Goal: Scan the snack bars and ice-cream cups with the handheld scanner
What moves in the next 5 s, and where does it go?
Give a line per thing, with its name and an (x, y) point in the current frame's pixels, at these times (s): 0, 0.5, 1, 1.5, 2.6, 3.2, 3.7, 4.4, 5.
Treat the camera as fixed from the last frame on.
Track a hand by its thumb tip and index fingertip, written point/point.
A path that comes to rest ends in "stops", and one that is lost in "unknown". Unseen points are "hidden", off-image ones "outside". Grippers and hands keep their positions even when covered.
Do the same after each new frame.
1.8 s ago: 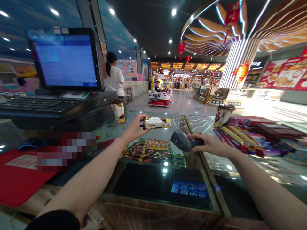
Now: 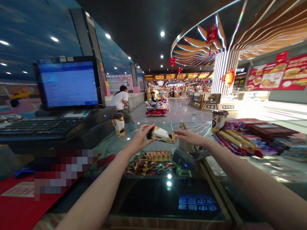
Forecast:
white and yellow cup with dark lid: (162, 135) (166, 132) (174, 130) (176, 131) (157, 134) (131, 137) (114, 138) (108, 136) (105, 137)
left hand: (153, 140)/(155, 125) (158, 131)/(158, 125) (165, 124)/(173, 118) (164, 129)/(170, 118) (150, 140)/(152, 126) (122, 143)/(121, 127) (105, 144)/(107, 126) (103, 140)/(102, 124) unknown
right hand: (175, 137)/(171, 132) (175, 136)/(169, 136) (181, 136)/(174, 132) (183, 134)/(179, 130) (160, 137)/(158, 138) (136, 143)/(132, 137) (117, 146)/(117, 135) (110, 144)/(110, 133) (107, 145)/(107, 134)

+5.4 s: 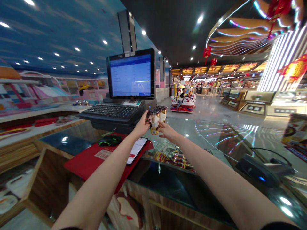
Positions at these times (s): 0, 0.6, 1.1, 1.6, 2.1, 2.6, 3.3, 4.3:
white and yellow cup with dark lid: (297, 129) (297, 129) (297, 129) (297, 129) (297, 129) (297, 129) (298, 121) (298, 122)
left hand: (150, 126)/(148, 111) (153, 129)/(149, 119) (172, 132)/(171, 121) (194, 133)/(196, 125) (211, 132)/(214, 126) (221, 131)/(220, 127) (219, 130)/(217, 126) (208, 126)/(206, 120)
right hand: (156, 131)/(154, 120) (162, 134)/(159, 122) (187, 128)/(182, 116) (225, 128)/(217, 118) (264, 134)/(254, 124) (295, 131)/(286, 121) outside (301, 116)/outside

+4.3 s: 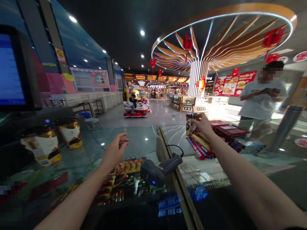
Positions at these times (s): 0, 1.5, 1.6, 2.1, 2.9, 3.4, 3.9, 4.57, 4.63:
white and yellow cup with dark lid: (192, 124) (149, 135) (146, 136) (140, 138) (138, 139) (138, 139) (138, 139) (133, 139) (131, 139)
left hand: (127, 143)/(127, 135) (129, 143)/(130, 132) (130, 143)/(130, 130) (131, 144)/(133, 127) (128, 143)/(128, 126) (128, 140)/(130, 124) (127, 141)/(134, 126) (126, 136)/(125, 131) (123, 136)/(121, 133)
right hand: (191, 120)/(195, 116) (150, 129)/(156, 124) (147, 131)/(154, 125) (145, 132)/(148, 126) (163, 146)/(155, 141) (174, 155)/(166, 152) (174, 172)/(165, 158) (173, 179)/(162, 162) (173, 180)/(162, 162)

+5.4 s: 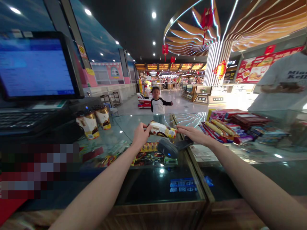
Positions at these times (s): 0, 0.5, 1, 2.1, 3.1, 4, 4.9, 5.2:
black handheld barcode scanner: (172, 148) (172, 148) (171, 147) (173, 143) (167, 137) (167, 140) (169, 148) (169, 148)
white and yellow cup with dark lid: (162, 130) (162, 129) (161, 129) (154, 128) (144, 128) (144, 128) (146, 128) (148, 129)
left hand: (151, 126)/(148, 129) (153, 132)/(151, 121) (153, 132)/(151, 121) (145, 131)/(143, 121) (135, 131)/(133, 121) (135, 131)/(133, 121) (137, 132)/(136, 120) (137, 132)/(137, 120)
right hand: (178, 129)/(173, 128) (177, 130)/(173, 124) (183, 143)/(177, 134) (181, 149)/(173, 136) (175, 143)/(170, 134) (175, 146)/(170, 136) (179, 135)/(174, 134) (175, 132)/(169, 129)

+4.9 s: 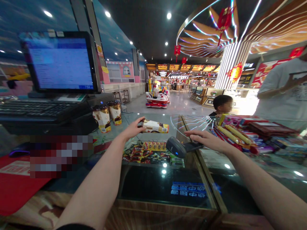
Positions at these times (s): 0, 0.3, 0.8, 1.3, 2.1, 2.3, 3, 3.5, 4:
white and yellow cup with dark lid: (155, 127) (157, 127) (161, 125) (171, 121) (177, 122) (175, 122) (144, 124) (127, 124) (118, 121)
left hand: (147, 129)/(146, 117) (146, 129)/(147, 117) (151, 123)/(150, 118) (156, 122)/(168, 111) (167, 126)/(173, 108) (165, 126)/(169, 106) (134, 129)/(138, 110) (117, 129)/(121, 111) (110, 131)/(111, 115)
right hand: (190, 137)/(183, 135) (185, 133)/(178, 129) (177, 131)/(170, 128) (180, 129)/(174, 121) (185, 127)/(180, 121) (182, 126)/(178, 120) (148, 127)/(144, 124) (131, 130)/(130, 120) (119, 130)/(123, 118)

